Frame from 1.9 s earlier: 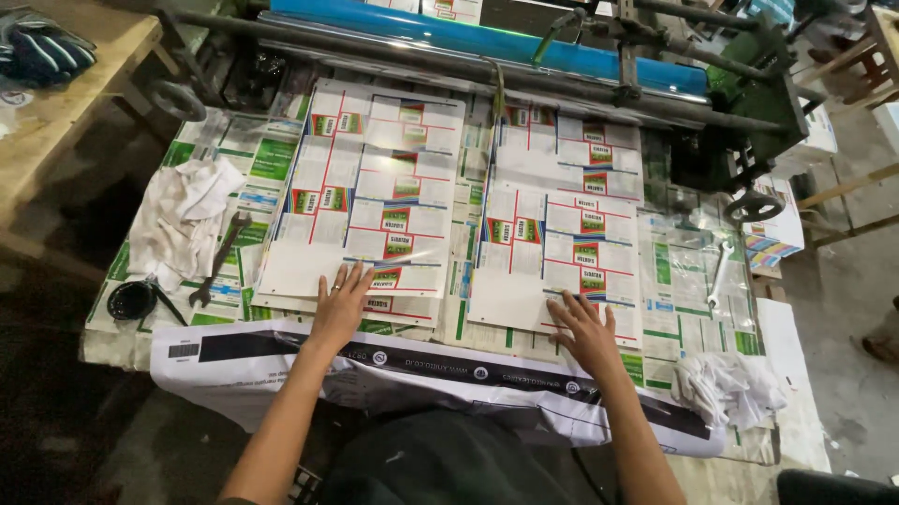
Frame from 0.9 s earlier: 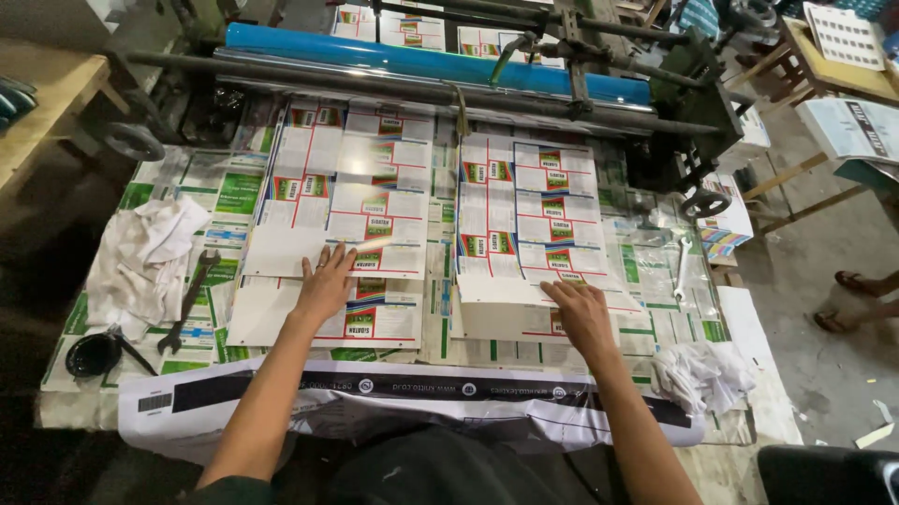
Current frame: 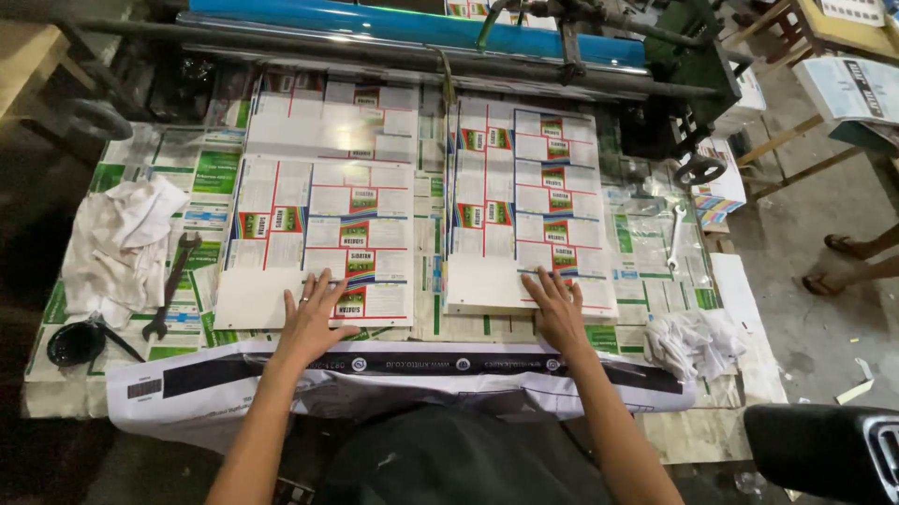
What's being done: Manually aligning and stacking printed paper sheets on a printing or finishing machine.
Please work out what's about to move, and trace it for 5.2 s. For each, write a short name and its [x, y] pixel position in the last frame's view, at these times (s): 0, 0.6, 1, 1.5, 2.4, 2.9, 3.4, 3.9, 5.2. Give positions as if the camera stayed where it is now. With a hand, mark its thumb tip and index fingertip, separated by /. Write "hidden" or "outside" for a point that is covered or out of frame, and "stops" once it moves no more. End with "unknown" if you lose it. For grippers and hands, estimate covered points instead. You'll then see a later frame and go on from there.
printed paper sheet: [320, 238] [328, 216] [330, 206] [335, 202] [322, 170] [338, 125] [338, 125] hidden hidden
printed paper sheet: hidden hidden hidden hidden [316, 287] [321, 255] [325, 225] [326, 209] [333, 179]
printed paper sheet: [528, 203] [525, 179] [526, 162] [523, 135] hidden hidden hidden hidden hidden
printed paper sheet: hidden [531, 287] [531, 287] [530, 243] [531, 201] [527, 206] [529, 187] [527, 174] [522, 113]
printed paper sheet: hidden hidden hidden hidden hidden hidden hidden [528, 291] [525, 221]
left hand: [356, 327]/[343, 278] [334, 329]/[346, 296] [314, 284]/[312, 253] [350, 309]/[353, 282] [348, 260]/[354, 232] [365, 277]/[356, 245] [349, 322]/[347, 281] [339, 315]/[346, 286] [351, 283]/[355, 252]
right hand: [541, 308]/[526, 274] [536, 265]/[523, 236] [531, 260]/[529, 224] [532, 320]/[528, 286] [562, 276]/[549, 257] [548, 320]/[529, 290] [547, 287]/[529, 256] [532, 258]/[530, 228] [548, 313]/[536, 286]

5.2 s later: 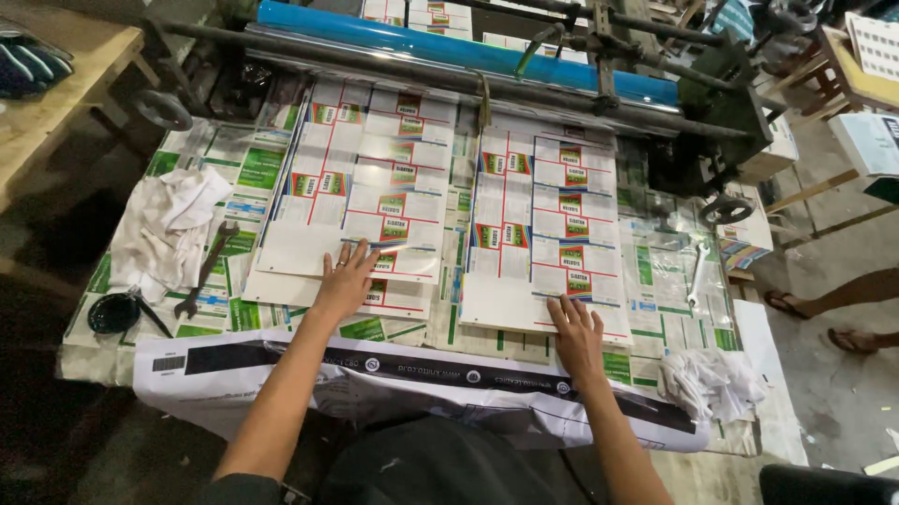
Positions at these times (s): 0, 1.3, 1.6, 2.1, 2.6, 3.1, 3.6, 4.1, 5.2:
printed paper sheet: [365, 175] [386, 113] [386, 113] hidden hidden hidden hidden hidden hidden
printed paper sheet: hidden [356, 227] [358, 214] [368, 196] [367, 196] [365, 149] [367, 174] [369, 157] [387, 109]
printed paper sheet: hidden hidden hidden hidden hidden hidden hidden [336, 270] [358, 211]
printed paper sheet: [545, 231] [554, 208] [562, 198] [576, 182] [631, 135] [631, 135] hidden hidden hidden
printed paper sheet: hidden hidden [553, 303] [553, 303] [562, 267] [568, 195] [565, 220] [575, 210] [559, 202]
left hand: [370, 279]/[376, 249] [380, 328]/[372, 275] [372, 314]/[372, 278] [362, 305]/[373, 278] [360, 292]/[375, 262] [367, 274]/[378, 248] [375, 270]/[381, 240] [377, 242]/[380, 208] [370, 303]/[371, 280]
right hand: [561, 327]/[551, 299] [560, 317]/[545, 285] [564, 294]/[551, 264] [551, 266]/[554, 239] [539, 341]/[541, 304] [573, 298]/[564, 291] [572, 299]/[557, 276] [588, 280]/[573, 253] [544, 289]/[545, 259]

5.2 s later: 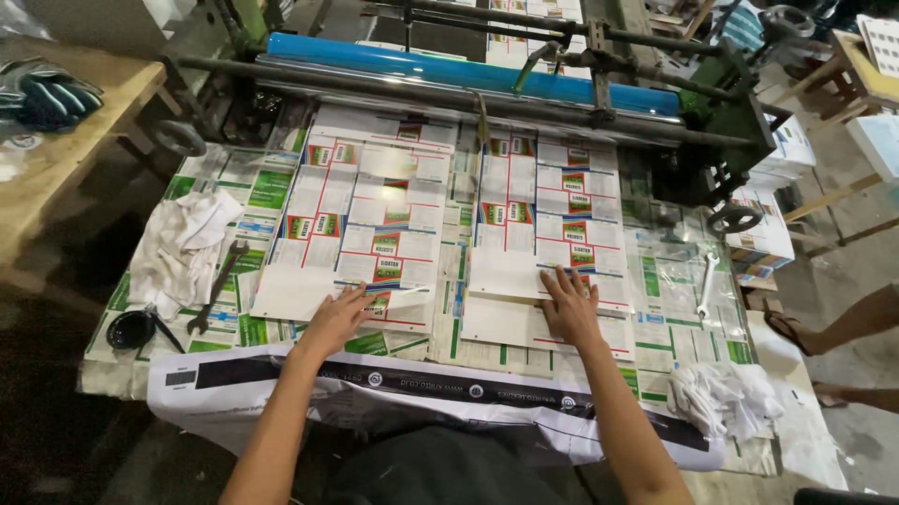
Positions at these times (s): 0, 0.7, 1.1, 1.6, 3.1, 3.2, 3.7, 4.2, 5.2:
printed paper sheet: [358, 227] [359, 212] [374, 206] [368, 189] [384, 125] [384, 125] hidden hidden hidden
printed paper sheet: hidden hidden hidden [341, 301] [356, 226] [355, 222] [352, 215] [365, 206] [370, 161]
printed paper sheet: [548, 213] [548, 175] [548, 175] hidden hidden hidden hidden hidden hidden
printed paper sheet: [545, 325] [545, 291] [546, 262] [547, 237] [544, 210] [546, 206] [547, 175] [547, 175] hidden
printed paper sheet: hidden hidden hidden hidden [543, 321] [543, 321] [545, 300] [544, 266] [540, 230]
left hand: [370, 316]/[372, 294] [373, 312]/[379, 285] [379, 312]/[386, 286] [382, 287]/[389, 259] [371, 325]/[371, 294] [367, 317]/[371, 295] [350, 300]/[353, 266] [374, 313]/[377, 283] [390, 258]/[385, 228]
right hand: [544, 302]/[543, 271] [533, 362]/[538, 311] [550, 341]/[547, 311] [563, 333]/[547, 308] [558, 299]/[545, 270] [557, 292]/[545, 264] [530, 335]/[541, 296] [541, 346]/[538, 315] [571, 320]/[557, 295]

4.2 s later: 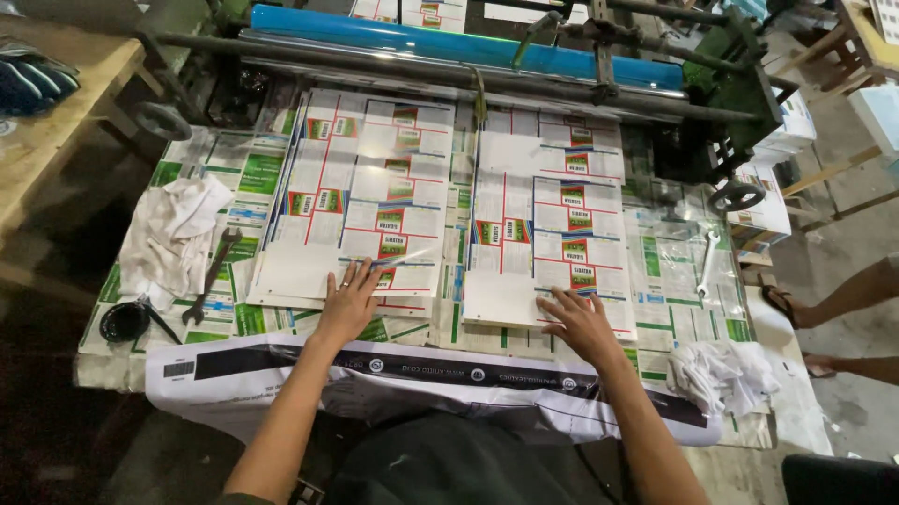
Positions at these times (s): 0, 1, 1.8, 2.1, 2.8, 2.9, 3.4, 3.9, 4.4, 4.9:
printed paper sheet: [362, 189] [366, 142] [375, 111] hidden hidden hidden hidden hidden hidden hidden
printed paper sheet: hidden [339, 259] [350, 215] [355, 203] [361, 190] [367, 190] [359, 190] [362, 161] [374, 124] [374, 124]
printed paper sheet: hidden hidden hidden hidden hidden hidden hidden [339, 280] [343, 245] [354, 223]
printed paper sheet: [548, 250] [546, 214] [547, 201] [552, 189] [559, 149] [559, 149] [559, 149] hidden hidden hidden
printed paper sheet: hidden hidden [545, 308] [545, 308] [552, 271] [553, 264] [548, 237] [563, 207] [544, 226] [548, 201]
left hand: [375, 299]/[377, 268] [390, 243]/[383, 212] [369, 315]/[371, 276] [366, 304]/[372, 282] [376, 292]/[384, 266] [381, 311]/[389, 283] [377, 293]/[386, 265] [380, 249]/[390, 222] [385, 294]/[376, 265] [371, 316]/[374, 280]
right hand: [544, 330]/[541, 298] [575, 304]/[561, 279] [558, 291]/[547, 263] [561, 277]/[551, 249] [536, 338]/[543, 296] [543, 333]/[544, 295] [569, 315]/[552, 291] [604, 277]/[586, 250] [558, 332]/[550, 298] [543, 295]/[552, 265]

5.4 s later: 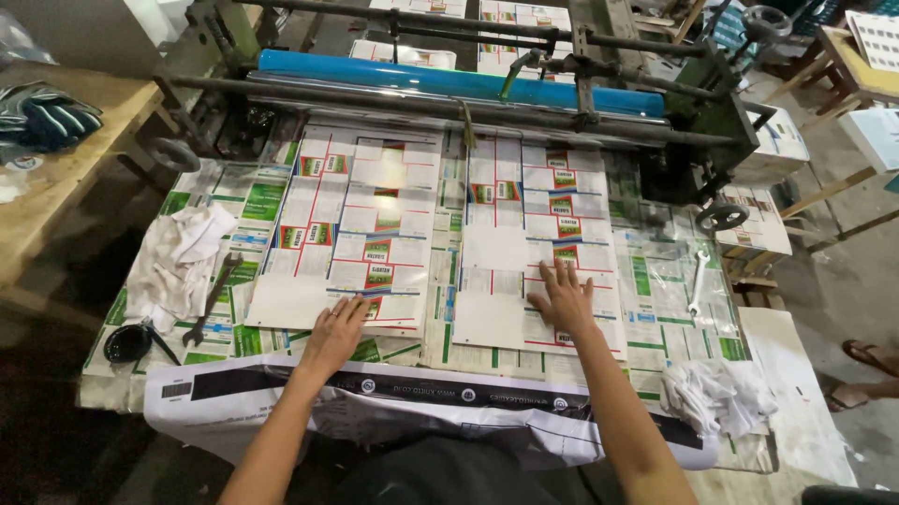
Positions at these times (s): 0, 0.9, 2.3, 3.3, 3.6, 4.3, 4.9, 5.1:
printed paper sheet: [351, 224] [355, 227] [358, 177] hidden hidden hidden hidden hidden
printed paper sheet: hidden hidden [330, 284] [344, 232] [336, 225] [342, 215] [351, 191] [351, 183]
printed paper sheet: [537, 203] [528, 170] hidden hidden hidden hidden hidden hidden
printed paper sheet: [537, 311] [523, 260] [523, 227] [522, 200] [512, 172] [512, 172] hidden hidden
printed paper sheet: hidden hidden hidden [532, 308] [529, 289] [527, 258] [538, 232] [537, 251]
left hand: [359, 328]/[366, 302] [358, 324]/[367, 302] [380, 291]/[378, 264] [351, 320]/[369, 295] [356, 320]/[362, 287] [368, 317]/[373, 286] [375, 276]/[381, 244] [379, 268]/[379, 239]
right hand: [528, 297]/[543, 261] [559, 318]/[543, 297] [540, 329]/[533, 306] [529, 311]/[529, 284] [519, 359]/[521, 318] [542, 354]/[534, 323] [571, 308]/[556, 279] [572, 342]/[559, 313]

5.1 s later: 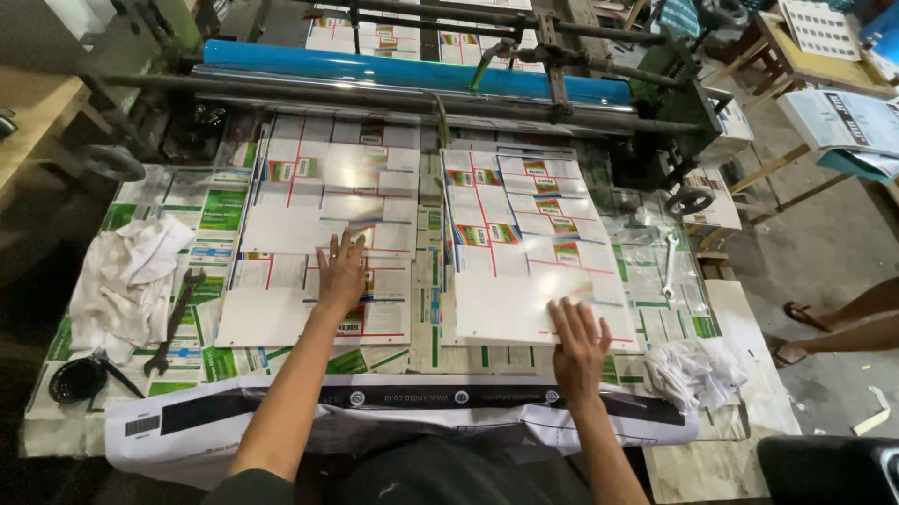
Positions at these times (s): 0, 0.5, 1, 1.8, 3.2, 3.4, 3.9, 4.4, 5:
printed paper sheet: [334, 182] [345, 147] [345, 147] hidden hidden hidden hidden hidden hidden
printed paper sheet: [316, 299] [318, 264] [329, 244] [335, 236] [339, 170] [339, 170] [339, 170] hidden hidden
printed paper sheet: hidden hidden hidden hidden [312, 294] [317, 279] [326, 256] [326, 235] [331, 224]
printed paper sheet: [531, 241] [515, 222] [517, 204] [521, 170] hidden hidden hidden hidden hidden
printed paper sheet: hidden hidden [524, 320] [525, 279] [516, 244] [517, 247] [521, 223] [519, 210] [520, 170]
printed paper sheet: hidden hidden hidden hidden hidden hidden [530, 333] [530, 333] [529, 282]
left hand: [362, 267]/[360, 236] [367, 352]/[357, 306] [355, 339]/[354, 310] [355, 344]/[357, 313] [365, 295]/[355, 262] [363, 342]/[346, 299] [349, 352]/[344, 311] [336, 337]/[340, 314] [357, 338]/[359, 302]
right hand: [569, 330]/[556, 302] [530, 322]/[522, 291] [532, 290]/[526, 262] [524, 352]/[526, 313] [544, 347]/[529, 316] [531, 352]/[523, 321] [531, 320]/[529, 289] [521, 292]/[527, 261] [523, 362]/[526, 312]

